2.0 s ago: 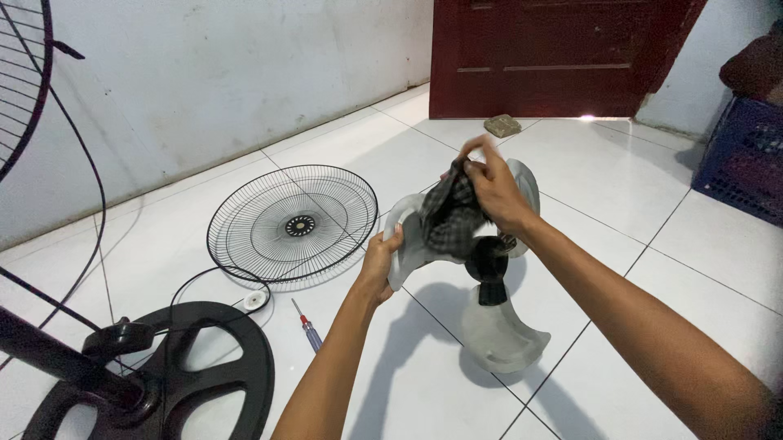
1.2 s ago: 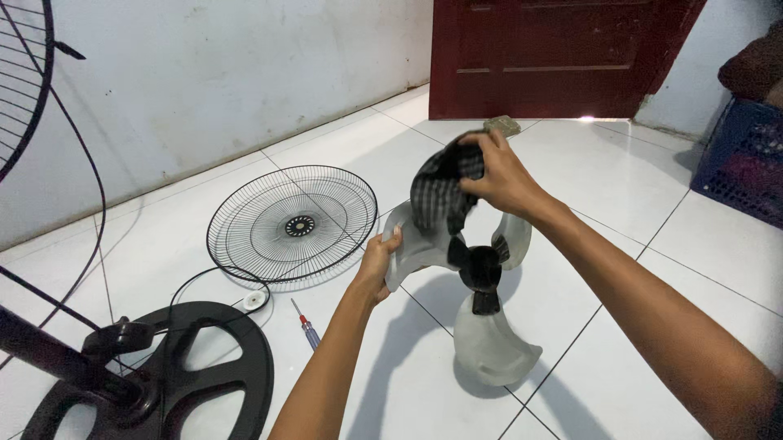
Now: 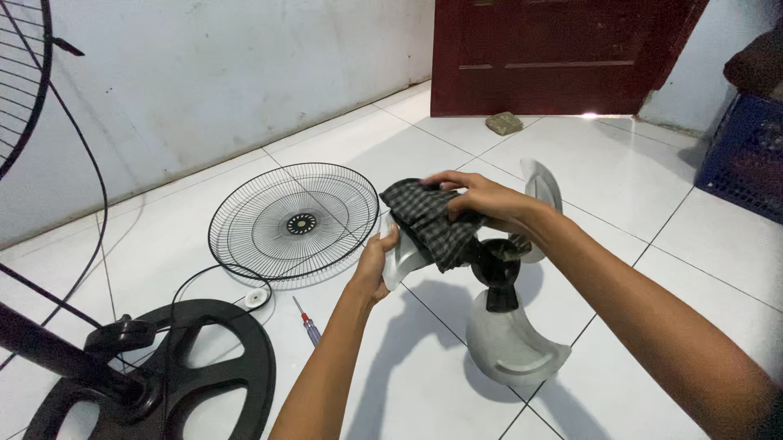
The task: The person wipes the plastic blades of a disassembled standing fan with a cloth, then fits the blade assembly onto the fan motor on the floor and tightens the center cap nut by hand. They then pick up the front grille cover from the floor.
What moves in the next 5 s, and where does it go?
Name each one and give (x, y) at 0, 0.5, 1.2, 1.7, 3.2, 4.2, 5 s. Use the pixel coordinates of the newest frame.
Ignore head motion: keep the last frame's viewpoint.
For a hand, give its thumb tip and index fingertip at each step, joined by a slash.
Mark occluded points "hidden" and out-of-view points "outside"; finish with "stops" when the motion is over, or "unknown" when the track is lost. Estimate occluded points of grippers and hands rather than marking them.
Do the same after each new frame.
three-blade fan propeller with black hub: (495, 263) (521, 266) (519, 251) (513, 249) (514, 232) (510, 199) (467, 208)
dark checkered cloth: (431, 220) (448, 239) (464, 213) (461, 185) (438, 211) (429, 248) (431, 281)
left hand: (394, 224)/(412, 227) (410, 220)/(434, 223) (415, 219)/(448, 231) (397, 216)/(431, 226) (390, 204)/(434, 208) (358, 219)/(387, 217) (345, 227)/(380, 213)
right hand: (452, 214)/(424, 183) (409, 223)/(394, 201) (470, 160)/(470, 187) (485, 129)/(476, 160) (437, 160)/(448, 154) (397, 256)/(388, 236) (416, 274)/(407, 266)

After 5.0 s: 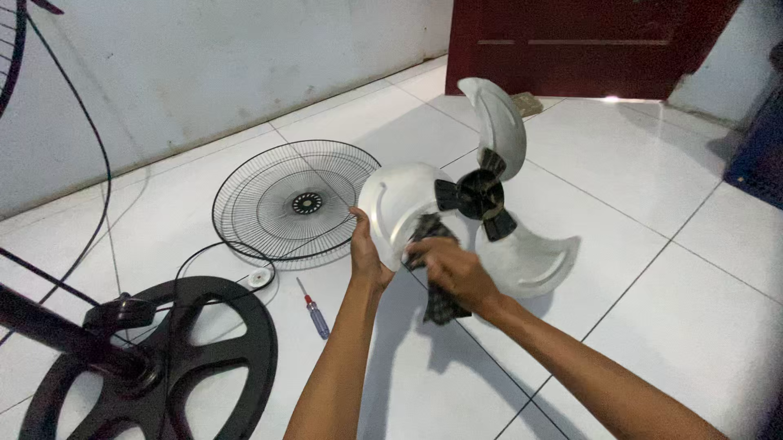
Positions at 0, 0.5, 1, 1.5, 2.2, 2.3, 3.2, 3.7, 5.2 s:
three-blade fan propeller with black hub: (478, 194) (485, 222) (478, 245) (471, 234) (456, 232) (465, 232) (455, 224) (440, 221) (429, 273)
dark checkered cloth: (438, 269) (428, 218) (431, 226) (416, 243) (441, 197) (445, 181) (381, 279) (454, 226) (444, 276)
left hand: (351, 209)/(387, 196) (371, 233)/(404, 218) (367, 244)/(399, 234) (360, 244)/(395, 231) (341, 246)/(373, 230) (351, 245)/(383, 231) (340, 260)/(378, 244) (320, 258)/(348, 239) (436, 233)/(427, 234)
right hand: (422, 260)/(414, 252) (428, 174)/(443, 166) (440, 227)/(446, 204) (413, 273)/(401, 235) (452, 211)/(441, 187) (446, 195)/(440, 169) (387, 297)/(375, 275) (470, 211)/(457, 210) (447, 250)/(428, 253)

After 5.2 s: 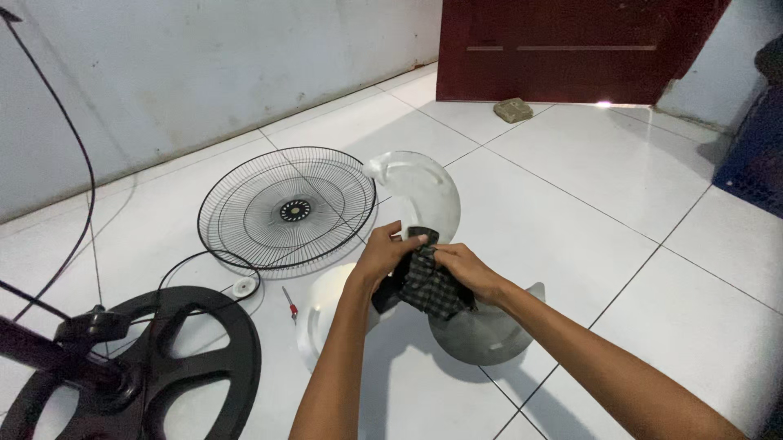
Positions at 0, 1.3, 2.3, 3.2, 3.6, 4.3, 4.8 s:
three-blade fan propeller with black hub: (417, 281) (419, 325) (409, 325) (418, 327) (416, 329) (425, 328) (409, 323)
dark checkered cloth: (432, 284) (429, 248) (430, 239) (436, 191) (427, 243) (423, 213) (418, 236)
left hand: (424, 240)/(415, 241) (433, 286)/(435, 273) (433, 291)/(432, 272) (442, 292)/(434, 270) (438, 294)/(438, 273) (449, 294)/(438, 268) (424, 285)/(420, 268)
right hand: (435, 258)/(416, 261) (433, 278)/(411, 259) (432, 270)/(410, 249) (448, 209)/(435, 184) (424, 275)/(404, 250) (421, 229)/(404, 222) (428, 233)/(401, 214)

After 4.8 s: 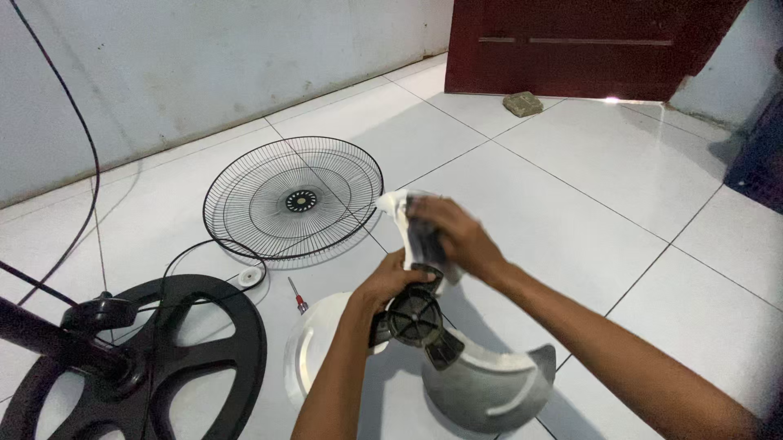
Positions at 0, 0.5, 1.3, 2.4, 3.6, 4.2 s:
three-blade fan propeller with black hub: (415, 317) (423, 308) (422, 315) (406, 315) (408, 304) (402, 301)
dark checkered cloth: (427, 230) (448, 210) (445, 216) (462, 244) (447, 240) (446, 261)
left hand: (431, 280)/(427, 262) (436, 267)/(435, 244) (437, 275)/(431, 255) (419, 275)/(415, 255) (416, 263)/(412, 244) (407, 260)/(404, 245)
right hand: (437, 227)/(410, 207) (447, 234)/(420, 209) (439, 244)/(414, 215) (474, 266)/(440, 266) (465, 264)/(427, 259) (469, 272)/(442, 279)

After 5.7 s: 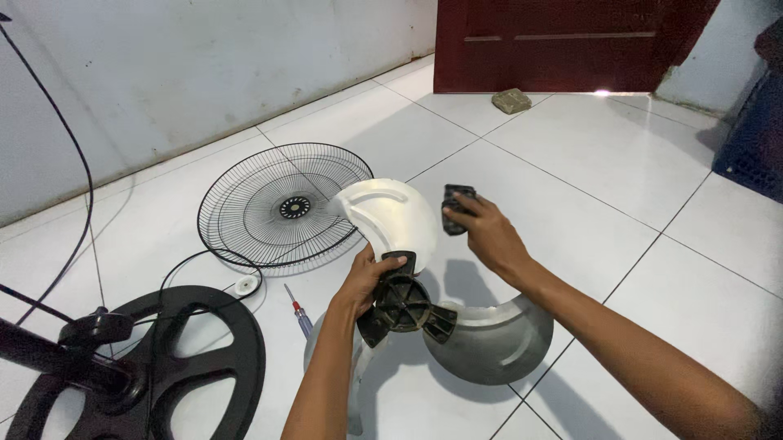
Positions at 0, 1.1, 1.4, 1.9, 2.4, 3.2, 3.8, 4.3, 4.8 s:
three-blade fan propeller with black hub: (401, 303) (412, 323) (411, 317) (412, 316) (411, 319) (402, 311) (408, 320) (401, 326) (392, 306)
dark checkered cloth: (458, 209) (452, 219) (459, 188) (435, 214) (432, 196) (458, 179) (424, 183) (441, 194) (471, 155)
left hand: (403, 261)/(401, 243) (423, 282)/(419, 257) (422, 275)/(419, 250) (425, 276)/(424, 252) (427, 280)/(427, 256) (419, 271)/(418, 245) (430, 284)/(432, 251) (424, 293)/(425, 260) (410, 267)/(405, 238)
right hand: (477, 228)/(445, 210) (457, 228)/(439, 206) (470, 190)/(456, 161) (426, 236)/(404, 223) (450, 211)/(421, 191) (472, 191)/(450, 163) (443, 199)/(414, 185) (464, 208)/(430, 192) (497, 157)/(478, 127)

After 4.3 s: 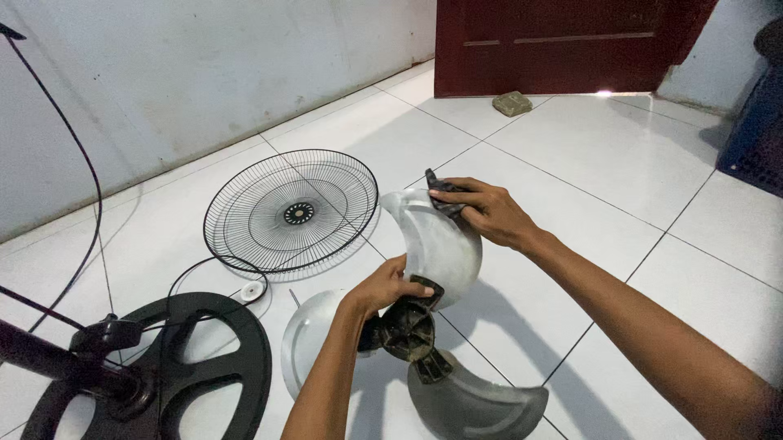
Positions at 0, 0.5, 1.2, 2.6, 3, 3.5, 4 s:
three-blade fan propeller with black hub: (406, 330) (397, 310) (365, 259) (387, 310) (402, 333) (405, 324) (404, 327)
dark checkered cloth: (444, 197) (473, 158) (492, 224) (491, 262) (479, 251) (418, 249) (425, 250)
left hand: (429, 296)/(429, 263) (414, 270)/(409, 242) (335, 233)/(326, 229) (422, 281)/(403, 251) (420, 297)/(417, 290) (415, 285)/(413, 282) (423, 289)/(416, 281)
right hand: (467, 211)/(433, 195) (498, 159)/(480, 130) (499, 203)/(480, 209) (480, 231)/(470, 234) (464, 230)/(461, 229) (409, 285)/(400, 265) (421, 272)/(410, 255)

